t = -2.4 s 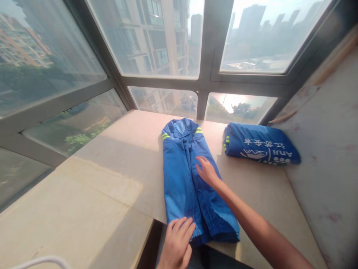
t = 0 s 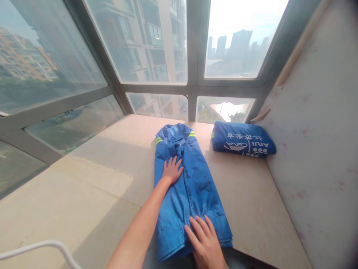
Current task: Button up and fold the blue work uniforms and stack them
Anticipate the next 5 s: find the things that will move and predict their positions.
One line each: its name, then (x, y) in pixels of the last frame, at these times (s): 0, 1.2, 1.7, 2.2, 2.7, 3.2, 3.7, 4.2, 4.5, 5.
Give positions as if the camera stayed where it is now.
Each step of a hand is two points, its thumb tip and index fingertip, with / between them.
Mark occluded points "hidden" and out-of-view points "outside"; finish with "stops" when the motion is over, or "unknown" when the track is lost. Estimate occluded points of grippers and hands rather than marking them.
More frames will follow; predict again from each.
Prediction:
blue work jacket with yellow reflective stripes: (187, 191) (187, 188) (185, 186) (185, 186) (185, 187) (186, 188) (185, 186) (179, 177) (180, 177) (184, 179)
left hand: (183, 167)/(182, 159) (184, 171)/(185, 163) (163, 246)/(176, 232) (171, 247)/(184, 229) (164, 249)/(178, 236) (164, 253)/(181, 241) (186, 199)/(194, 189) (162, 189)/(174, 189) (163, 213)/(163, 201) (164, 205)/(164, 200)

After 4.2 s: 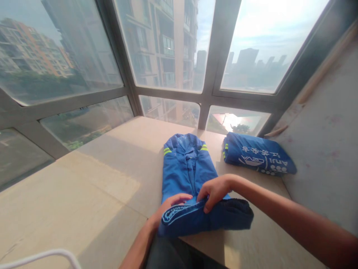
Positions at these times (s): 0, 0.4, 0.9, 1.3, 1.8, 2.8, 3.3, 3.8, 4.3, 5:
blue work jacket with yellow reflective stripes: (195, 188) (194, 188) (197, 190) (194, 172) (187, 174) (189, 182) (191, 189) (196, 199) (198, 203) (200, 203)
left hand: (178, 200)/(188, 201) (176, 229)/(173, 213) (177, 218)/(175, 212) (165, 179)/(166, 173) (164, 168)/(164, 174) (190, 182)/(189, 169) (193, 189)/(191, 175) (185, 185)/(184, 174) (186, 190)/(185, 177) (164, 197)/(178, 194)
right hand: (207, 216)/(201, 215) (203, 207)/(199, 208) (246, 241)/(235, 212) (224, 170)/(218, 166) (215, 167)/(208, 169) (197, 176)/(196, 167) (199, 184)/(197, 173) (201, 184)/(199, 173) (205, 190)/(202, 177) (230, 194)/(218, 192)

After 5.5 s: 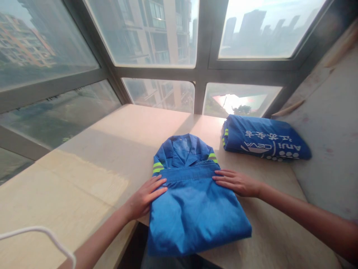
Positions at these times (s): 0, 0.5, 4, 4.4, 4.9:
blue work jacket with yellow reflective stripes: (195, 198) (180, 160) (255, 127) (257, 129) (255, 130)
left hand: (157, 201)/(168, 190) (151, 169)/(152, 169) (232, 121)/(229, 124) (235, 124)/(229, 120) (224, 133)/(223, 133)
right hand: (226, 188)/(215, 185) (217, 154)/(211, 153) (292, 124)/(299, 122) (277, 128)/(283, 127) (280, 131)/(283, 128)

